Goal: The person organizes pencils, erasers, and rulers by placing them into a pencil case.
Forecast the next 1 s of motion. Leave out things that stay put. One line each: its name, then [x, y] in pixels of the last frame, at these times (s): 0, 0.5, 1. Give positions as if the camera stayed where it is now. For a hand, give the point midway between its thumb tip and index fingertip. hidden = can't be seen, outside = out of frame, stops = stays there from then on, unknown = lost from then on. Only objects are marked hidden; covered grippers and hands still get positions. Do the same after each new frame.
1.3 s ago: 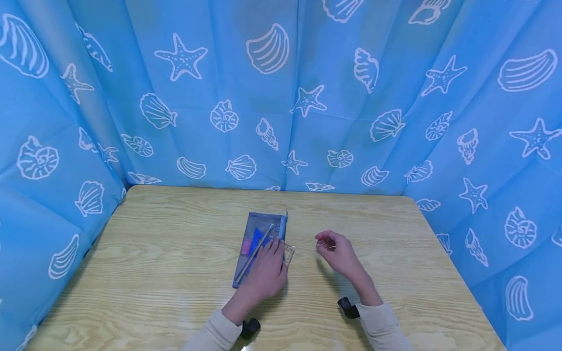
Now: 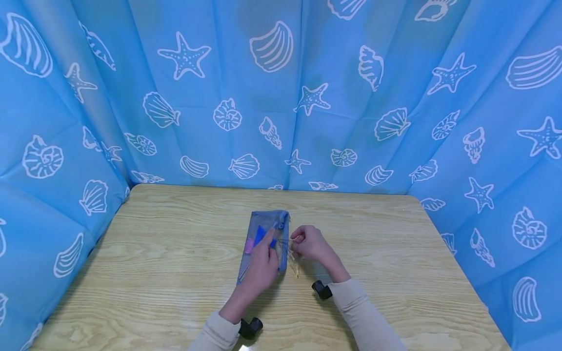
clear triangle ruler: [290, 253] [280, 244] [276, 245]
right hand: [297, 240] [289, 223] [275, 230]

